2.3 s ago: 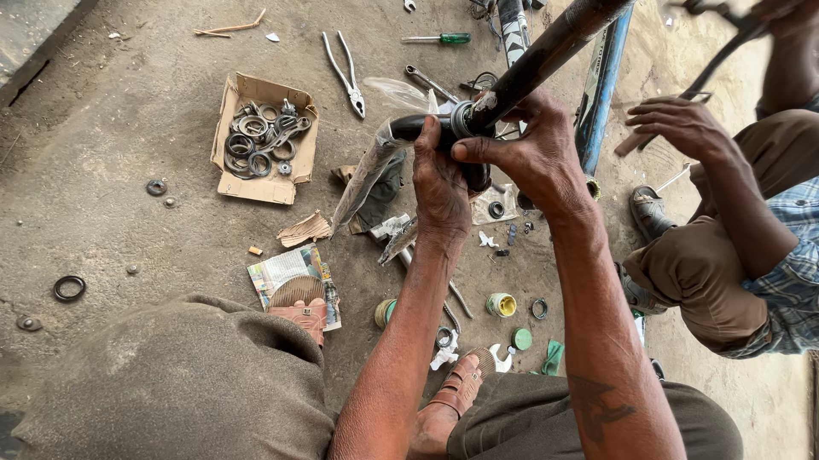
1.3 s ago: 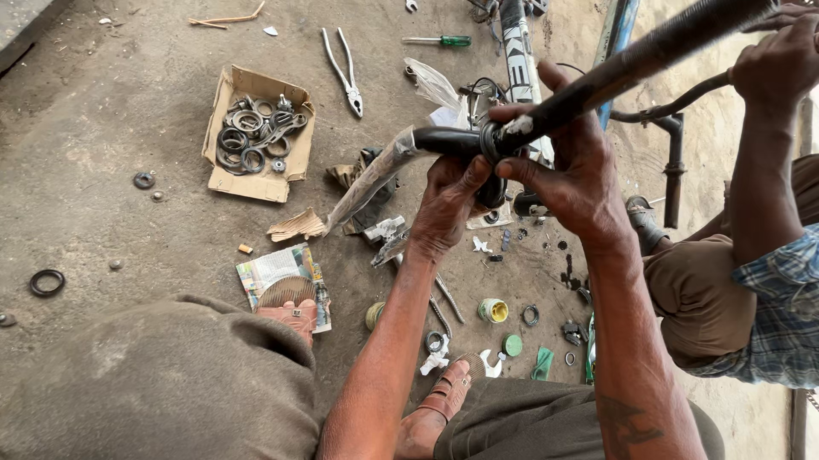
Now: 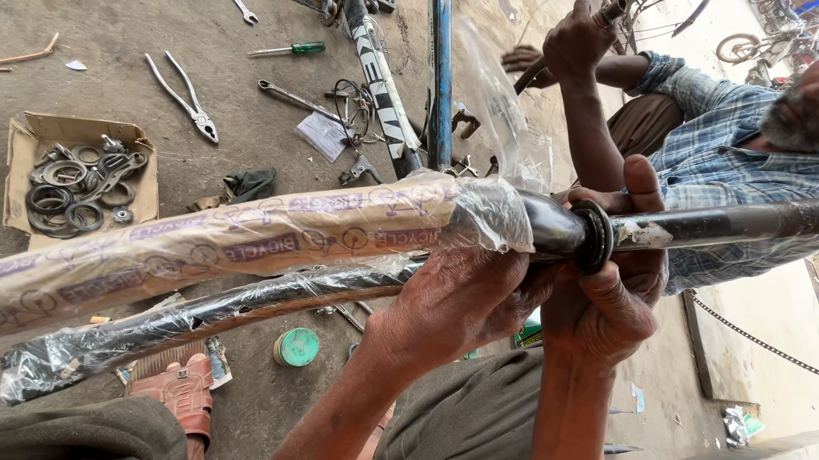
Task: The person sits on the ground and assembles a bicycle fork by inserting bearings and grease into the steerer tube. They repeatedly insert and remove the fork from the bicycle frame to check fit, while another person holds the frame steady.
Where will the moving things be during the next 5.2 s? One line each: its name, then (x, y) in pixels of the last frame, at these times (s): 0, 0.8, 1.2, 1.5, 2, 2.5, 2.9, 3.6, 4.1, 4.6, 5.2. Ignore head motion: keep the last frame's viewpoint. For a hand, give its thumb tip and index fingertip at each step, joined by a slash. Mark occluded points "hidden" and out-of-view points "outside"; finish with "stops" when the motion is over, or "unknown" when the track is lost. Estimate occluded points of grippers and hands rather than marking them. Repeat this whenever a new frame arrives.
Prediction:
black bicycle fork with wrapped legs: (557, 230) (491, 212) (466, 202) (453, 185) (431, 192) (458, 174) (462, 189) (467, 216) (487, 230) (482, 227) (430, 214)
left hand: (540, 290)/(545, 240) (514, 270)/(495, 199) (503, 253)/(489, 198) (495, 215)/(495, 206) (500, 205)/(493, 165) (479, 233)/(471, 208) (493, 195)/(465, 99) (544, 252)/(539, 167) (552, 258)/(559, 191) (541, 262)/(548, 166) (480, 195)/(440, 121)
right hand: (600, 268)/(629, 176) (528, 253)/(610, 165) (583, 265)/(609, 163) (482, 259)/(491, 206) (418, 243)/(422, 224) (443, 239)/(444, 238) (441, 242)/(447, 246) (425, 259)/(429, 253) (448, 266)/(451, 267) (435, 274)/(444, 262) (415, 269)/(425, 268)

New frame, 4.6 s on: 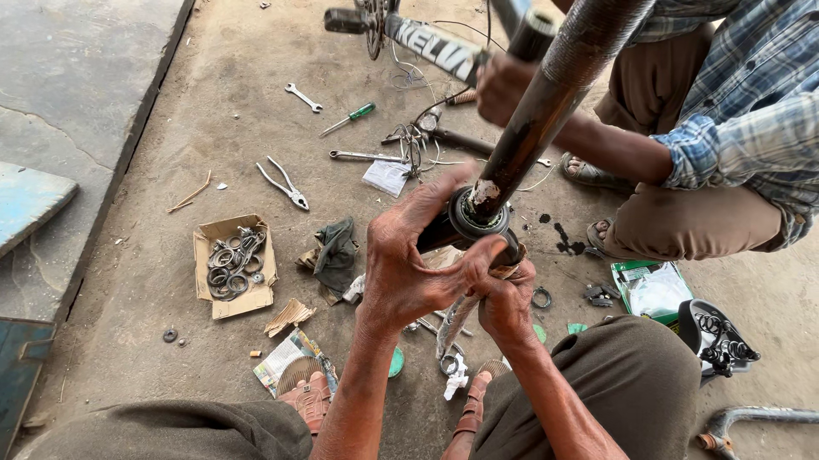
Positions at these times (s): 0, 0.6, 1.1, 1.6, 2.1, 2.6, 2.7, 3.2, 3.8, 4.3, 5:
black bicycle fork with wrapped legs: (473, 225) (467, 222) (465, 217) (442, 233) (449, 179) (449, 177) (447, 170) (465, 155) (448, 173) (450, 187) (459, 191)
blue and black bicycle frame: (454, 45) (454, 45) outside outside outside outside outside (443, 15) outside outside outside
left hand: (499, 246)/(465, 160) (447, 198)/(424, 143) outside outside unknown
right hand: (470, 277)/(473, 263) (465, 275)/(475, 273) (465, 281)/(473, 281) (450, 292)/(456, 291) (445, 242)/(453, 241) (443, 239)/(449, 237) (445, 231)/(452, 230) (446, 214)/(452, 213) (434, 220)/(441, 215) (433, 228)/(439, 227) (445, 225)/(448, 224)

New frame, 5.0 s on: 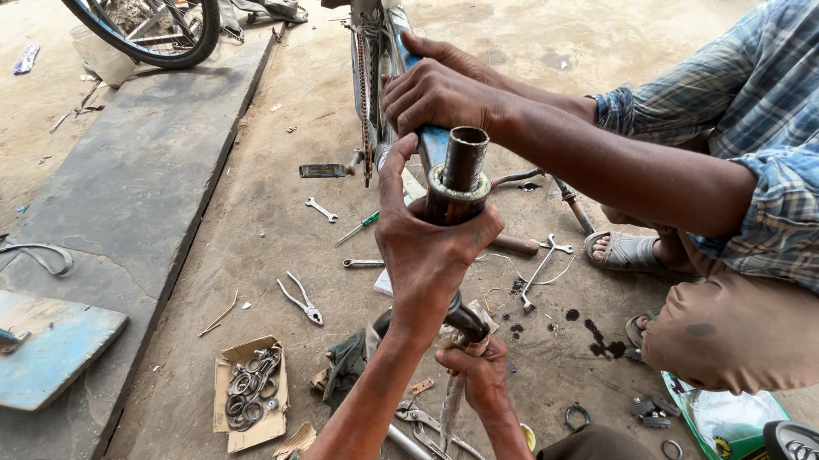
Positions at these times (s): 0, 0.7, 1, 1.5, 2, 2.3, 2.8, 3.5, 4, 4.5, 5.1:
black bicycle fork with wrapped legs: (456, 314) (444, 310) (442, 305) (434, 305) (420, 315) (397, 319) (419, 309) (422, 296) (421, 299) (455, 286) (457, 281)
blue and black bicycle frame: (438, 153) (425, 195) (436, 198) (426, 230) (393, 264) (371, 273) (399, 252) (362, 264) (398, 257) (401, 254) (412, 245)
left hand: (490, 210)/(410, 136) (479, 218)/(401, 150) (481, 219)/(417, 165) (460, 256)/(410, 196) (421, 291)/(374, 227) (412, 328)/(348, 274) (423, 312)/(387, 281) (451, 305)/(415, 266) (442, 320)/(402, 269) (423, 292)/(423, 306) (420, 283)/(418, 295)
right hand: (443, 353)/(447, 352) (437, 350)/(442, 344) (433, 349)/(438, 343) (431, 345)/(434, 334) (422, 346)/(423, 320) (415, 345)/(414, 318) (426, 338)/(431, 326) (371, 281)/(392, 213) (394, 256)/(407, 198) (400, 251)/(414, 219) (412, 238)/(423, 227)

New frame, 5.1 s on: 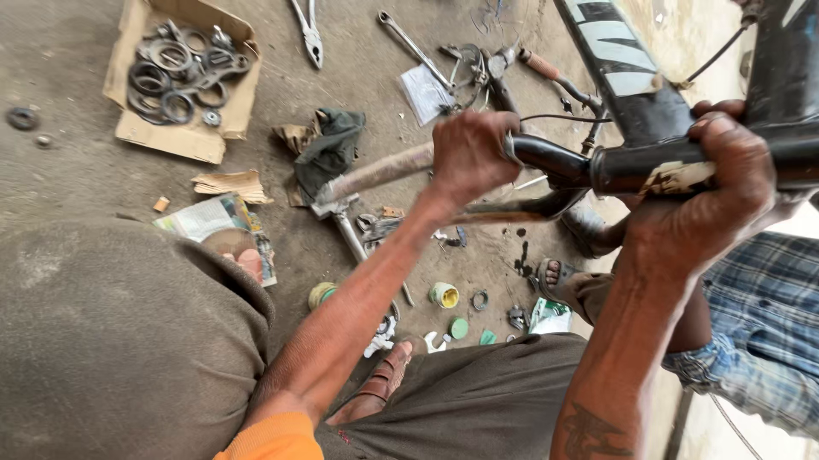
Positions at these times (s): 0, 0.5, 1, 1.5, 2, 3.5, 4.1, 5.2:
black bicycle fork with wrapped legs: (572, 171) (554, 153) (526, 168) (544, 162) (535, 155) (487, 130) (509, 146) (507, 128)
blue and black bicycle frame: (685, 134) (690, 105) (677, 127) (687, 144) (671, 123) (593, 109) (596, 145) (560, 109)
left hand: (524, 138)/(510, 148) (512, 144)/(505, 140) (508, 178)/(501, 148) (574, 194)/(565, 140) (549, 174)/(550, 128) (665, 35)/outside (640, 111)/(614, 77) (609, 94)/(563, 54)
right hand: (721, 135)/(729, 131) (706, 117)/(786, 72) (657, 130)/(743, 91) (677, 158)/(695, 104) (644, 169)/(691, 77) (488, 155)/(496, 157) (501, 163)/(512, 163) (492, 153)/(513, 145)

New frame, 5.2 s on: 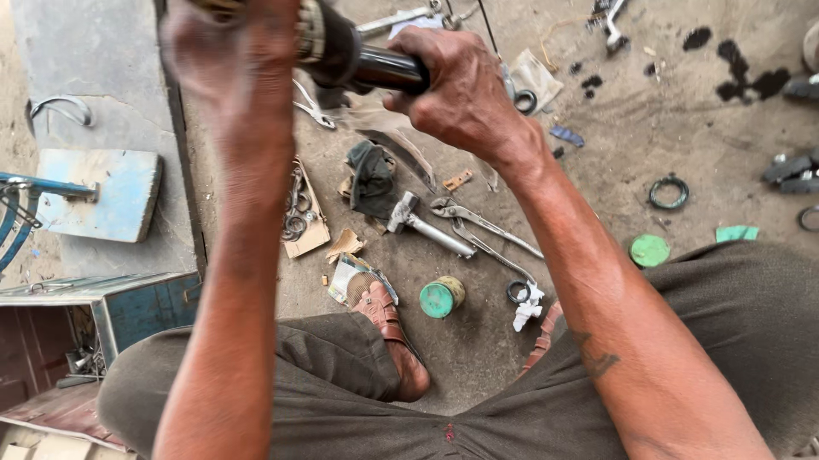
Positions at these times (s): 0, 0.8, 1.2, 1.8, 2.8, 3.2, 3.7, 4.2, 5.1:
black bicycle fork with wrapped legs: (365, 69) (390, 74) (472, 44) (457, 31) outside outside (412, 15) (394, 39) (419, 33)
blue and black bicycle frame: (314, 36) (327, 21) (352, 20) outside outside outside outside outside outside
left hand: outside (406, 85)/(398, 72) (455, 103)/(438, 38) (461, 91)/outside (405, 38)/outside (412, 35)/outside (406, 58)/outside outside outside
right hand: (389, 97)/(392, 70) (265, 62)/(313, 66) outside/(362, 5) outside outside outside outside outside (405, 40)/(429, 40)

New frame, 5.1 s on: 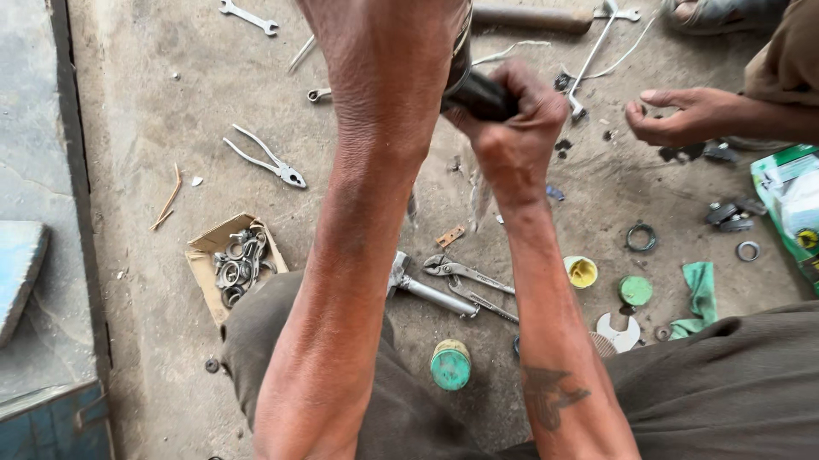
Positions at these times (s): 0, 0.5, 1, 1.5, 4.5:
black bicycle fork with wrapped legs: (463, 89) (453, 88) (454, 90) (486, 82) (443, 102)
blue and black bicycle frame: (458, 45) (430, 40) (421, 51) (462, 52) hidden
left hand: (441, 4)/outside (404, 1)/outside (408, 15)/outside (428, 16)/outside unknown
right hand: (444, 96)/(471, 97) (431, 107)/(462, 98) (438, 130)/(464, 40) (425, 102)/(447, 41) (443, 146)/(452, 154)

